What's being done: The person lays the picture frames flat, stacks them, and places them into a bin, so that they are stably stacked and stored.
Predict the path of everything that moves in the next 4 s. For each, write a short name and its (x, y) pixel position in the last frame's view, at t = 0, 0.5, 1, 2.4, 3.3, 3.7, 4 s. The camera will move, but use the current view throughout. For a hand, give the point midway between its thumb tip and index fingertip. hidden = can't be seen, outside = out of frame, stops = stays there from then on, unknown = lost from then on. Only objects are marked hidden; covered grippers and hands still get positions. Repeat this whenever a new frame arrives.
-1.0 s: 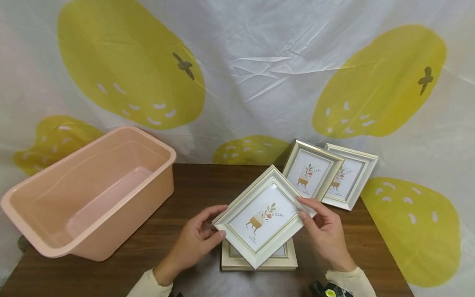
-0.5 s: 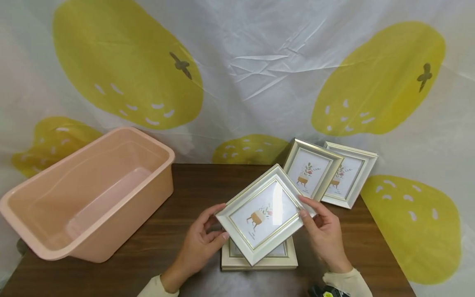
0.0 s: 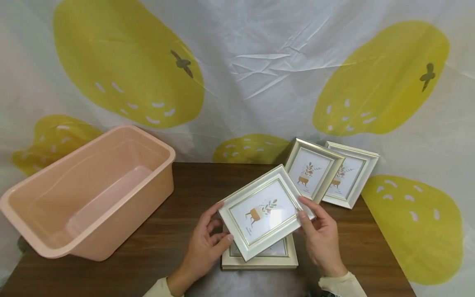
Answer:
white picture frame: (265, 213) (264, 220) (259, 226) (259, 234) stops
right hand: (297, 202) (295, 211) (292, 220) (288, 227) (291, 220) (296, 205) unknown

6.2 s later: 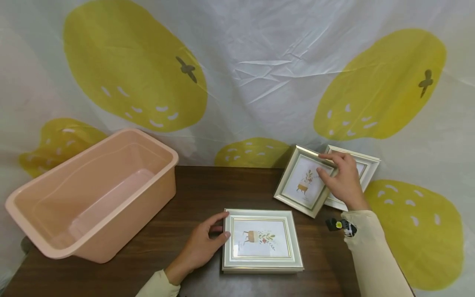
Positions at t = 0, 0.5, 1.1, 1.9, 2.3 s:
right hand: (317, 162) (315, 168) (315, 173) (328, 173) (336, 176)

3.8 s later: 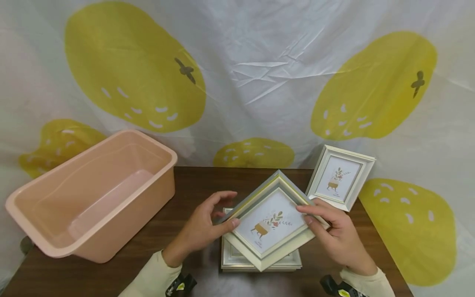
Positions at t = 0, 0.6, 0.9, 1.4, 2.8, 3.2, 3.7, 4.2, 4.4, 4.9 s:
gold picture frame: (272, 220) (269, 230) (272, 229) (272, 229) (276, 217) (275, 215) (272, 217) (267, 224) (265, 227) (261, 231)
left hand: (241, 203) (246, 210) (246, 211) (246, 212) (238, 212) (242, 215) (239, 213) (233, 210) stops
right hand: (301, 210) (300, 217) (302, 216) (302, 215) (307, 201) (307, 200) (304, 204) (298, 209) (296, 213) (293, 216)

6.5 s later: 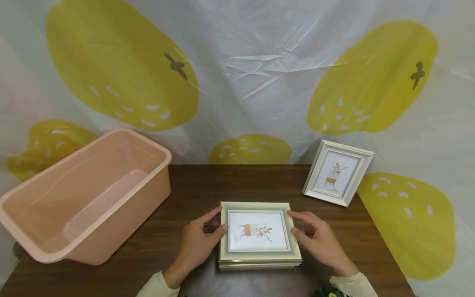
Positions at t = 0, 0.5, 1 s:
right hand: (289, 216) (292, 209) (303, 194)

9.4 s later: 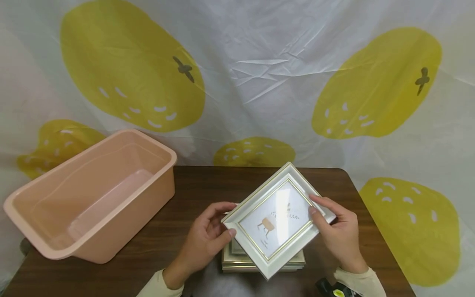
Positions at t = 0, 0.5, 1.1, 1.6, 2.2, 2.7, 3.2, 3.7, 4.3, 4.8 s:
white picture frame: (279, 219) (278, 217) (276, 215) (269, 223) (268, 229) (265, 231) stops
left hand: (238, 214) (238, 214) (240, 216) (233, 210) (232, 208) stops
right hand: (309, 200) (307, 199) (305, 199) (302, 205) (300, 214) (296, 218) stops

